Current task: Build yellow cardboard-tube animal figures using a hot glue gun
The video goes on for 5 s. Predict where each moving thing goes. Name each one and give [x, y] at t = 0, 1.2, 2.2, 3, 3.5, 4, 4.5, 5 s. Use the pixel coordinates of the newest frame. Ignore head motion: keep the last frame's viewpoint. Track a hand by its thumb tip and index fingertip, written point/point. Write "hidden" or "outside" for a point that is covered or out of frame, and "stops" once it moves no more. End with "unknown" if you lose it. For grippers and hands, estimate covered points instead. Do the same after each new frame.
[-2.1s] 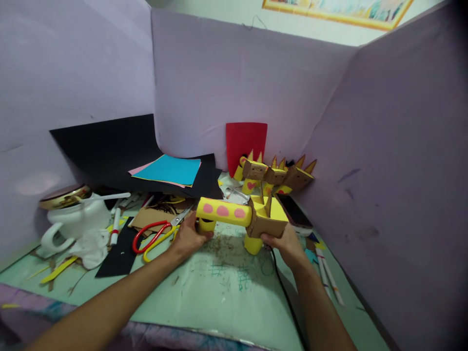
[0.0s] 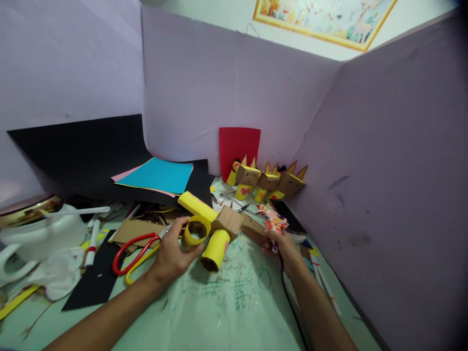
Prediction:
short yellow cardboard tube: [195, 233] [196, 233] [199, 236] [201, 239] [201, 242] [202, 244] [199, 240] [198, 237]
left hand: [200, 241]/[193, 221] [195, 239]/[196, 221] [198, 242]/[199, 223] [200, 246]/[203, 226] [197, 252]/[204, 228] [197, 251]/[204, 229] [195, 247]/[203, 225] [192, 247]/[201, 224]

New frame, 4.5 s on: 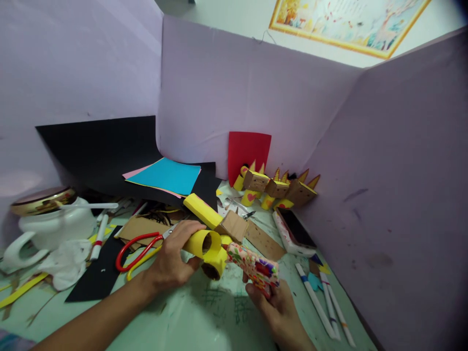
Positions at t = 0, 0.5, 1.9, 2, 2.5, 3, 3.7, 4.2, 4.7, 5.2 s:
short yellow cardboard tube: [202, 244] [201, 241] [205, 249] [204, 249] [206, 251] [207, 252] [208, 252] [207, 251] [206, 250] [203, 246]
floral-patterned hot glue gun: [255, 267] [253, 269] [248, 278] [248, 279] [251, 276] [253, 271] [255, 267] [252, 271] [248, 275] [246, 280]
left hand: [198, 252]/[207, 229] [194, 250]/[205, 228] [197, 251]/[209, 235] [196, 251]/[209, 235] [195, 254]/[211, 237] [195, 255]/[211, 238] [195, 254]/[211, 237] [197, 255]/[212, 237] [196, 254]/[210, 237] [197, 252]/[208, 232]
right hand: [248, 283]/[244, 290] [247, 284]/[242, 286] [244, 292]/[235, 259] [244, 293]/[236, 258] [245, 289]/[236, 260] [246, 283]/[239, 283] [247, 280]/[241, 274] [244, 284]/[241, 284] [241, 291]/[235, 266] [239, 294]/[231, 272]

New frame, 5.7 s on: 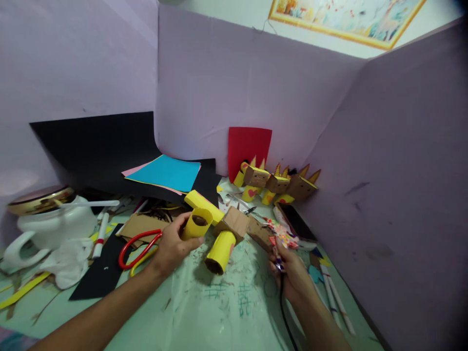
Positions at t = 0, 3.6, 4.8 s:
cardboard animal figure with pink-spotted yellow tube: [227, 224] hidden [249, 237]
short yellow cardboard tube: [197, 225] [204, 240] [204, 242]
floral-patterned hot glue gun: [281, 237] hidden [270, 273]
left hand: [204, 236]/[197, 216] [205, 253]/[202, 235] [206, 253]/[202, 239]

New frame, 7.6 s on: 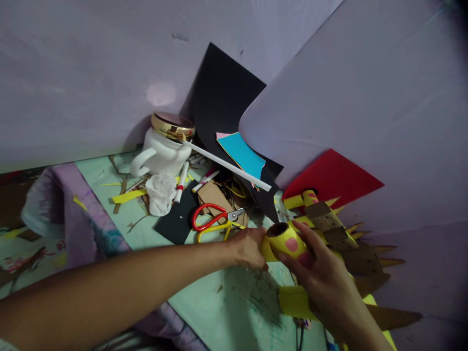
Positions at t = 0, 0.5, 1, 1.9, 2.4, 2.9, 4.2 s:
cardboard animal figure with pink-spotted yellow tube: [314, 273] [318, 275] [313, 273] [326, 285] [337, 292] stops
short yellow cardboard tube: [268, 249] [268, 244] [266, 245] [260, 252] stops
left hand: [268, 271]/[272, 243] [265, 268]/[267, 243] [264, 266]/[266, 241] [251, 254]/[267, 239] [250, 218]/[256, 216] unknown
right hand: [283, 250]/[291, 223] [291, 248]/[300, 221] [281, 247]/[288, 224] [298, 241]/[293, 221] [334, 325]/[338, 301] outside [352, 337]/[356, 288]

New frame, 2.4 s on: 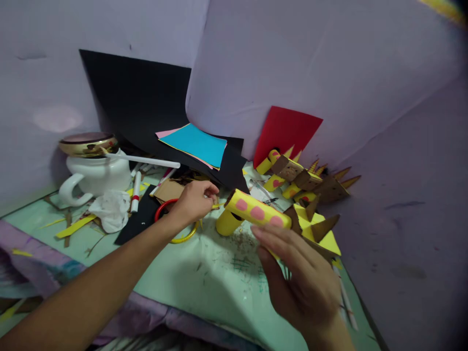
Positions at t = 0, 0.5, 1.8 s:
right hand: [266, 252]/[254, 233] [345, 277]/[340, 268] [306, 255]/[315, 217]

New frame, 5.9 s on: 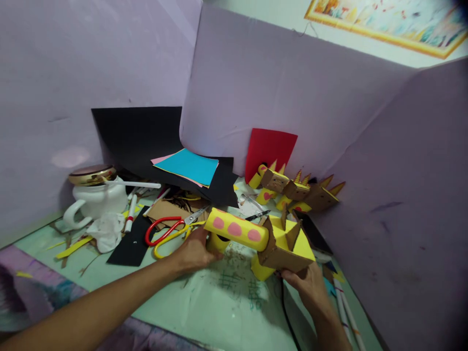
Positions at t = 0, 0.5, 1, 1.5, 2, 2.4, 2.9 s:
right hand: [281, 267]/[280, 245] [298, 277]/[295, 230] [298, 275]/[294, 229] [292, 279]/[289, 228] [289, 276]/[290, 226] [286, 270]/[286, 232] [279, 269]/[279, 255]

